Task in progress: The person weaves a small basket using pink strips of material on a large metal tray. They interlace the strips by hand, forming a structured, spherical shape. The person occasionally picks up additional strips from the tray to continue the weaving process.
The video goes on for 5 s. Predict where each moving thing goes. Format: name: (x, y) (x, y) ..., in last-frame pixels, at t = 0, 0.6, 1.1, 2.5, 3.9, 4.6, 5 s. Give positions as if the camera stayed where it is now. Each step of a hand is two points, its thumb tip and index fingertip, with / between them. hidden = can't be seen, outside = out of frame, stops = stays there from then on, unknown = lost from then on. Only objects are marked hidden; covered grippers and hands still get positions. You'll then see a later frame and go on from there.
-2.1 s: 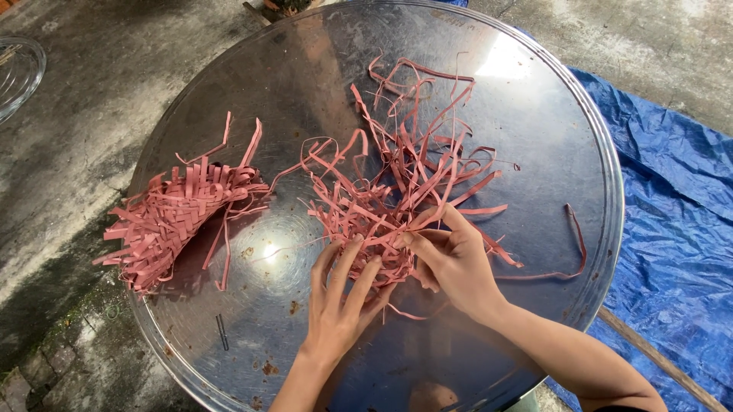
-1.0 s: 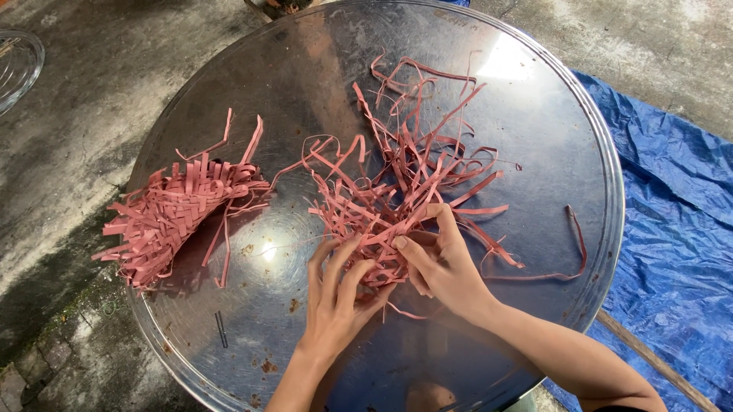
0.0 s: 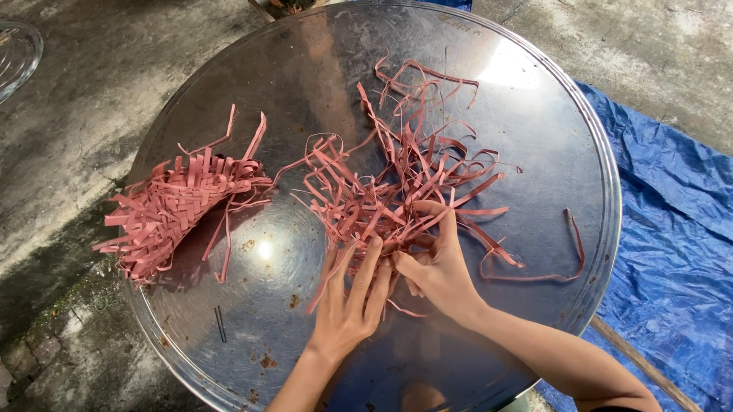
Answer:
pink open-weave basket: (371, 240) (365, 238) (369, 239) (374, 249) (372, 257) (377, 257) (378, 259)
left hand: (398, 271)/(386, 260) (390, 271)/(386, 259) (390, 273)/(384, 261) (398, 283)/(384, 257) (395, 290)/(380, 261) (392, 294)/(381, 267) (394, 298)/(385, 271)
right hand: (396, 254)/(409, 214) (397, 250)/(404, 214) (394, 241)/(409, 223) (398, 250)/(412, 221) (396, 252)/(409, 233) (410, 234)/(402, 245) (405, 237)/(399, 250)

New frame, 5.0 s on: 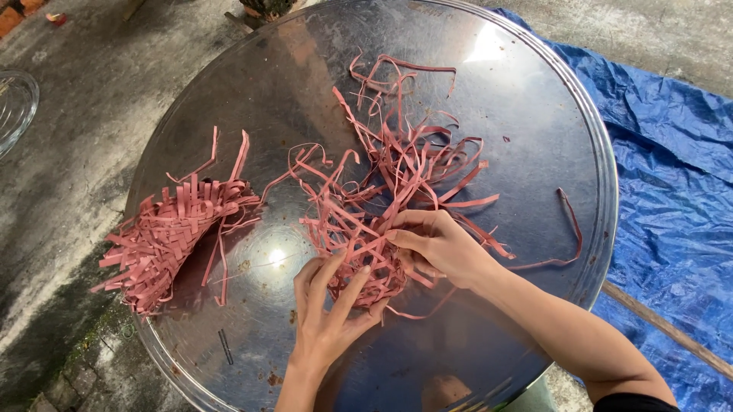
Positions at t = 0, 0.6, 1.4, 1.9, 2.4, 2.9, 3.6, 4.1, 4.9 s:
pink open-weave basket: (362, 259) (366, 260) (373, 260) (372, 261) (370, 260) (369, 264) (370, 267) (371, 266) (378, 260)
left hand: (385, 295)/(369, 270) (387, 298)/(370, 273) (385, 305)/(367, 257) (384, 304)/(370, 260) (385, 304)/(364, 258) (385, 304)/(348, 255) (390, 308)/(366, 263) (389, 315)/(344, 260) (388, 304)/(370, 260)
right hand: (386, 233)/(382, 246) (388, 237)/(392, 249) (387, 251)/(387, 259) (386, 249)/(395, 261) (395, 246)/(385, 241) (384, 263)/(381, 257) (420, 225)/(425, 231) (412, 236)/(411, 243) (401, 247)/(404, 253)

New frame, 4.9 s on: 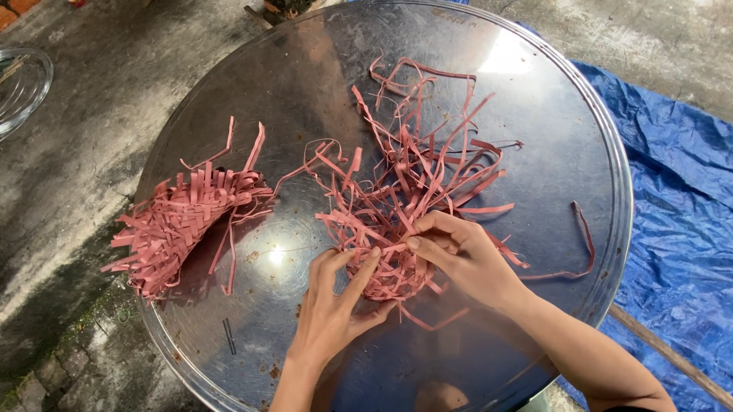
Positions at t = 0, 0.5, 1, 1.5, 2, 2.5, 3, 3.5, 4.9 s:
pink open-weave basket: (385, 255) (383, 249) (399, 249) (390, 250) (381, 247) (380, 252) stops
right hand: (410, 243)/(412, 249) (420, 230)/(416, 236) (433, 219)/(424, 223) (417, 216)/(410, 223) (423, 216)/(413, 218) (403, 240)/(403, 244) (401, 241)/(407, 241) (398, 245)/(410, 246) (389, 255)/(388, 240)

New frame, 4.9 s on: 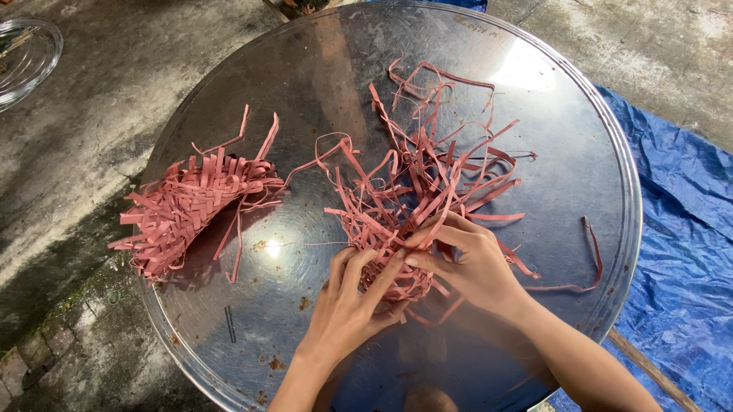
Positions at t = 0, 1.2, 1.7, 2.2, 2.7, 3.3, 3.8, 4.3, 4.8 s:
pink open-weave basket: (392, 255) (337, 246) (333, 242) (334, 242) (331, 245) (328, 250) (364, 239) (383, 237) (397, 240)
left hand: (404, 300)/(401, 255) (343, 255)/(334, 257) (334, 245)/(330, 249) (335, 246)/(329, 249) (330, 245)/(321, 244) (319, 245)/(312, 236) (345, 253)/(331, 224) (400, 273)/(339, 218) (395, 274)/(370, 232)
right hand: (409, 259)/(407, 244) (333, 243)/(334, 248) (346, 245)/(344, 244) (344, 240)/(330, 235) (348, 236)/(347, 241) (348, 225)/(318, 211) (381, 264)/(382, 218) (400, 266)/(405, 221) (399, 281)/(402, 239)

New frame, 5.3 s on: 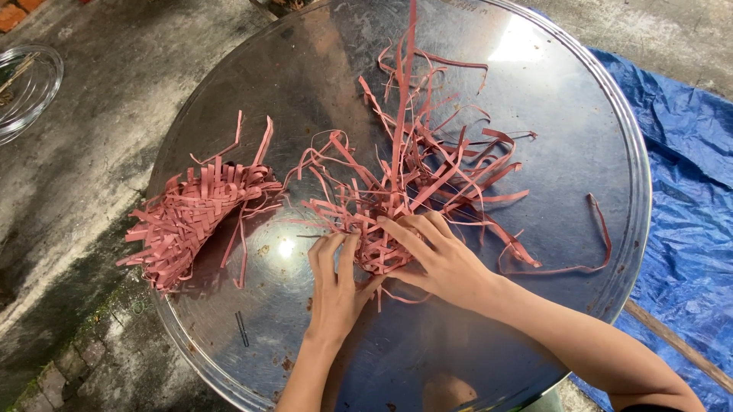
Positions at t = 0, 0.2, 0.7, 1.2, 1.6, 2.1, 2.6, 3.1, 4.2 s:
pink open-weave basket: (383, 235) (382, 237) (379, 237) (386, 233) (398, 234) (385, 243) (383, 243) (387, 239) (382, 224)
left hand: (384, 269)/(359, 235) (385, 270)/(358, 236) (382, 268)/(350, 232) (393, 271)/(357, 230) (412, 287)/(370, 231) (423, 277)/(387, 235) (414, 271)/(394, 236) (423, 280)/(392, 233) (295, 235)/(346, 218)
right hand: (385, 274)/(383, 224) (385, 278)/(383, 227) (378, 277)/(379, 225) (410, 235)/(409, 200) (416, 220)/(414, 204) (402, 231)/(406, 226) (404, 233)/(403, 229) (410, 225)/(417, 201) (420, 235)/(422, 200)

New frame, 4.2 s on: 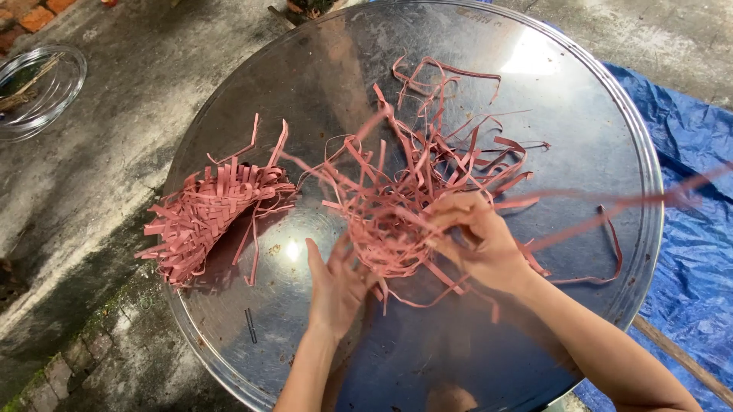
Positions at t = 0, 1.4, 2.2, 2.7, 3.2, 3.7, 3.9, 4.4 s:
pink open-weave basket: (389, 231) (378, 230) (387, 223) (397, 214) (401, 225) (395, 236) (397, 238) (407, 230)
left hand: (304, 238)/(354, 224) (342, 245)/(352, 242) (344, 248)/(376, 228) (377, 268)/(347, 238) (402, 278)/(337, 231) (405, 282)/(334, 230) (405, 279)/(345, 237) (395, 266)/(368, 262)
right hand: (426, 243)/(430, 209) (431, 232)/(415, 203) (424, 240)/(415, 208) (439, 220)/(428, 193) (439, 225)/(417, 201) (446, 230)/(422, 212) (441, 229)/(414, 217) (463, 235)/(450, 228)

